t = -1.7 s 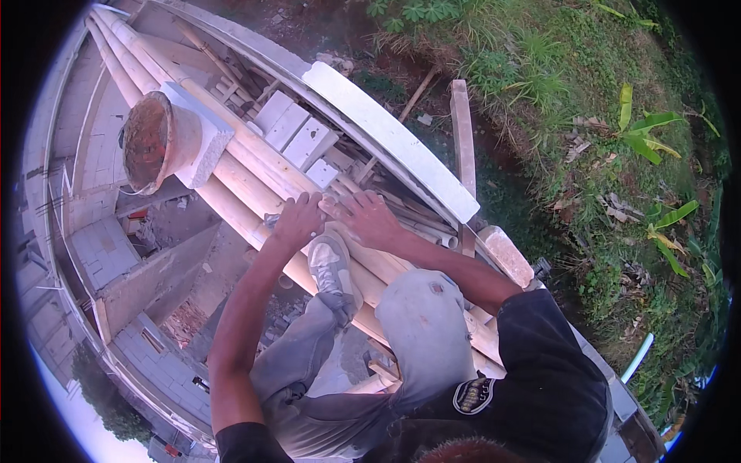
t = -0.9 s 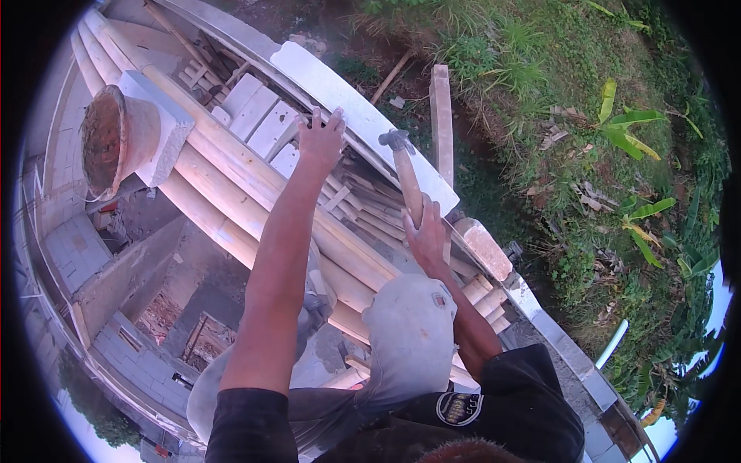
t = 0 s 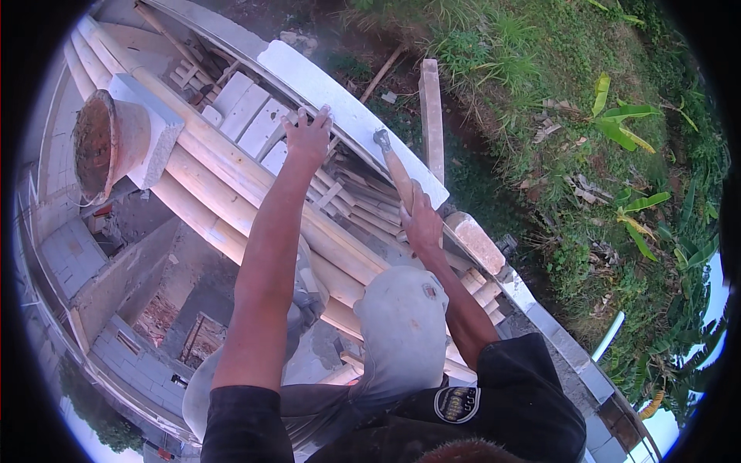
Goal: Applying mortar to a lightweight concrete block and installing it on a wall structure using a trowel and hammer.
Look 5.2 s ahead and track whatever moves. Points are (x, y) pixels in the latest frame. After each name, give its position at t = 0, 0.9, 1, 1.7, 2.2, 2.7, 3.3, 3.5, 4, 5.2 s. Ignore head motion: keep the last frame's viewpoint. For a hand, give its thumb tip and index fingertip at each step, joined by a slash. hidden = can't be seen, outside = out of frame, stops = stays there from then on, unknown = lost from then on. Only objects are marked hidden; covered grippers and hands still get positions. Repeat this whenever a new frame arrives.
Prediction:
claw hammer with wooden handle: (396, 169) (395, 190) (397, 189) (400, 167) (379, 145) (383, 149) (387, 145) (385, 146) (366, 125) (113, 306)
left hand: (316, 140)/(327, 114) (302, 149)/(322, 115) (306, 146)/(322, 115) (328, 153)/(342, 125) (329, 152)/(339, 123) (331, 151)/(340, 123) (209, 199)/(218, 155) (177, 244)/(164, 197) (151, 284)/(120, 252) (127, 319)/(125, 312)
right hand: (402, 210)/(417, 184) (394, 232)/(414, 206) (396, 232)/(415, 206) (400, 213)/(419, 186) (387, 188)/(401, 161) (390, 193)/(405, 166) (396, 186)/(411, 157) (395, 184)/(408, 154) (379, 167)/(393, 135) (422, 316)/(414, 218)

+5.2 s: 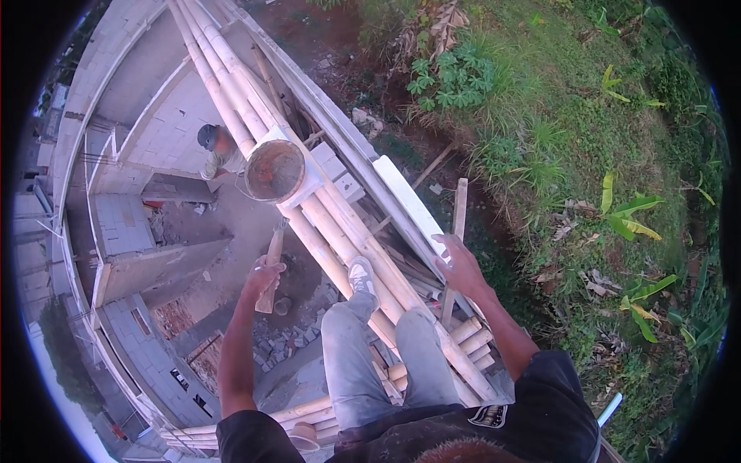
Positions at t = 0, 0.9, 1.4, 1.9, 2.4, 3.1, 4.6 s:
claw hammer with wooden handle: (273, 257) (312, 417) (285, 381) (375, 292) (497, 402) (482, 357) (492, 359)
small brown mortar bucket: (276, 171) (276, 171) (276, 171) (276, 171) (276, 171) (276, 171) (289, 326)
left hand: (284, 266)/(278, 263) (319, 427)/(312, 427) (290, 396)/(282, 396) (371, 339)/(363, 314) (479, 421)/(453, 368) (242, 232)/(243, 244) (266, 324)/(271, 333)
right hand: (439, 260)/(440, 238) (517, 394)/(532, 379) (512, 382)/(528, 369) (485, 401)/(496, 383) (504, 382)/(497, 370) (480, 379)/(482, 376) (486, 380)/(494, 369)

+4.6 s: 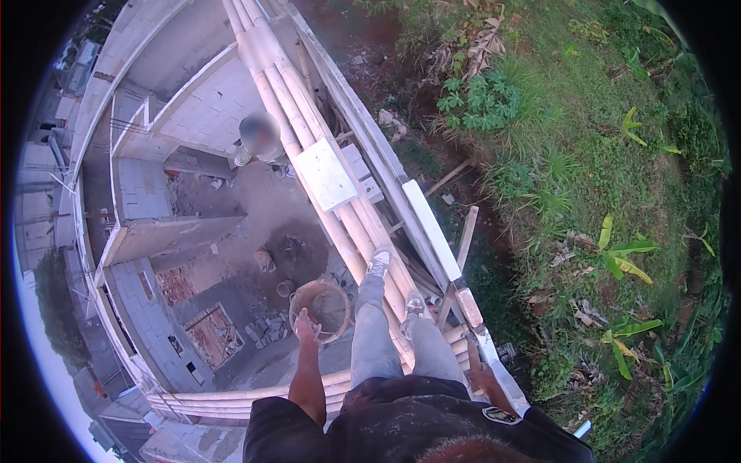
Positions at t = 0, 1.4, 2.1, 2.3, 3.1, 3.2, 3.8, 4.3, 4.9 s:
claw hammer with wooden handle: (474, 357) (332, 176) (332, 176) (332, 176) hidden hidden hidden hidden hidden
small brown mortar bucket: (321, 311) (338, 370) (298, 318) (291, 287) (350, 244) (371, 248) (488, 306) (504, 400) outside
left hand: (304, 308)/(307, 315) (320, 394)/(326, 396) (277, 331)/(281, 340) (265, 297)/(269, 303) (339, 222)/(334, 224) (363, 226)/(356, 228) (502, 306)/(495, 301) (515, 405)/(515, 401) outside
right hand: (467, 373)/(474, 366) (391, 240)/(382, 229) (485, 307)/(491, 290) (471, 341)/(482, 327) (411, 388)/(422, 385) (406, 392)/(415, 390) (354, 372)/(358, 373) (336, 406)/(336, 408) (400, 440)/(392, 439)

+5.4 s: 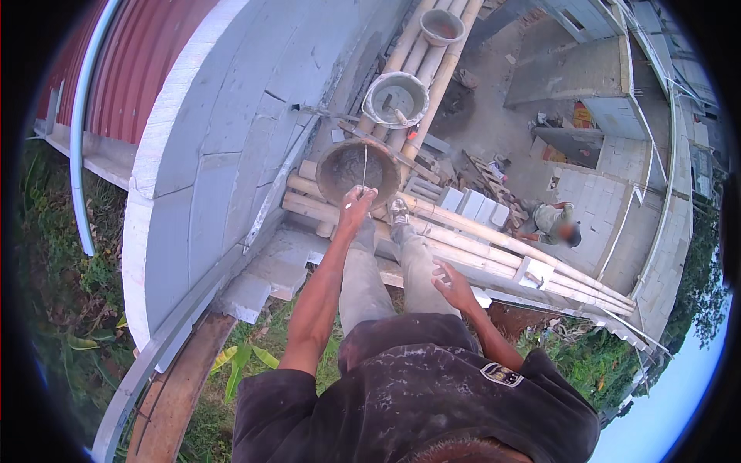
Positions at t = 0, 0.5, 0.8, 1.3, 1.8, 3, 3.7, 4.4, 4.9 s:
small brown mortar bucket: (358, 175) (364, 158) (369, 163) (372, 157) (361, 138) (362, 151) (360, 146) (360, 150) (348, 145)
trowel with wooden handle: (395, 110) (395, 110) (393, 109) (411, 97) (404, 111) (370, 149) (367, 151) (366, 159) (356, 157)
left hand: (374, 190)/(372, 196) (365, 167)/(366, 177) (345, 162)/(349, 169) (345, 150)/(348, 157) (341, 137)/(347, 146) (342, 137)/(344, 147) (337, 134)/(340, 142) (336, 141)/(339, 149) (322, 147)/(325, 150)
right hand: (435, 282)/(436, 262) (410, 165)/(412, 152) (402, 119)/(405, 111) (421, 104)/(423, 96) (410, 116)/(417, 114) (390, 161)/(382, 151) (387, 159)/(379, 154) (383, 167)/(378, 163) (363, 166)/(360, 165)

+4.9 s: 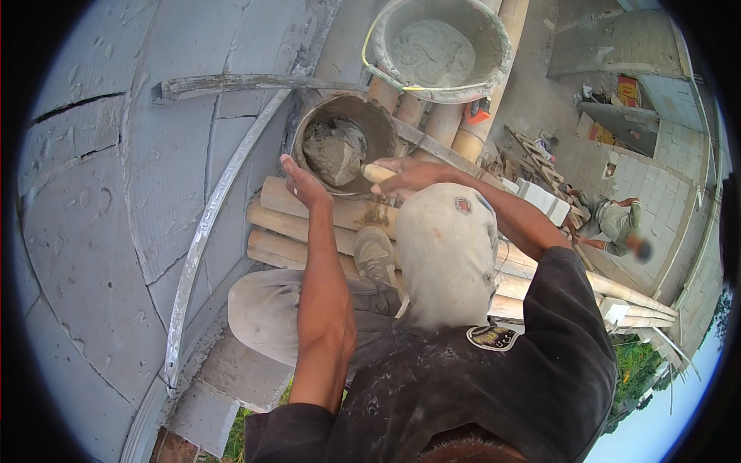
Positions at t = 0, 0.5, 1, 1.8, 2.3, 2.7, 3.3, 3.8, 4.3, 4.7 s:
small brown mortar bucket: (345, 142) (382, 160) (406, 183) (414, 171) (390, 174) (396, 165) (410, 164) (403, 166) (400, 170) (406, 167)
trowel with wooden handle: (361, 169) (402, 133) (424, 149) (437, 152) (427, 162) (418, 170) (438, 164) (434, 173) (429, 183) (432, 147)
left hand: (286, 157)/(300, 157) (309, 145)/(326, 156) (368, 139)/(365, 161) (381, 138)/(377, 155) (329, 151)/(337, 175) (340, 136)/(349, 157) (366, 125)/(369, 147) (354, 134)/(361, 155) (343, 144)/(353, 167) (359, 133)/(364, 150)
right hand: (378, 189)/(373, 183) (445, 158)/(424, 138) (454, 184)/(450, 165) (452, 177)/(449, 160) (435, 207)/(422, 212) (448, 181)/(438, 178) (458, 178)/(453, 162) (446, 196)/(444, 183) (443, 204)/(436, 194) (460, 182)/(459, 173)

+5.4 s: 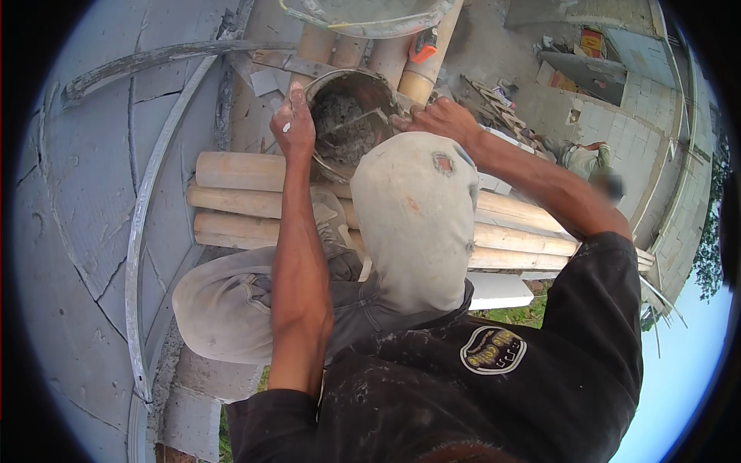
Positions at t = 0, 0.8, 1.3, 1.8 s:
small brown mortar bucket: (351, 123) (328, 118) stops
trowel with wooden handle: (380, 116) (331, 146) (347, 132) (360, 93)
left hand: (298, 83)/(302, 104) (273, 89)/(283, 107) (271, 87)/(280, 112) (276, 90)/(285, 110)
right hand: (414, 134)/(399, 120) (368, 146)/(350, 156) (388, 159)/(381, 142) (395, 129)/(385, 113)

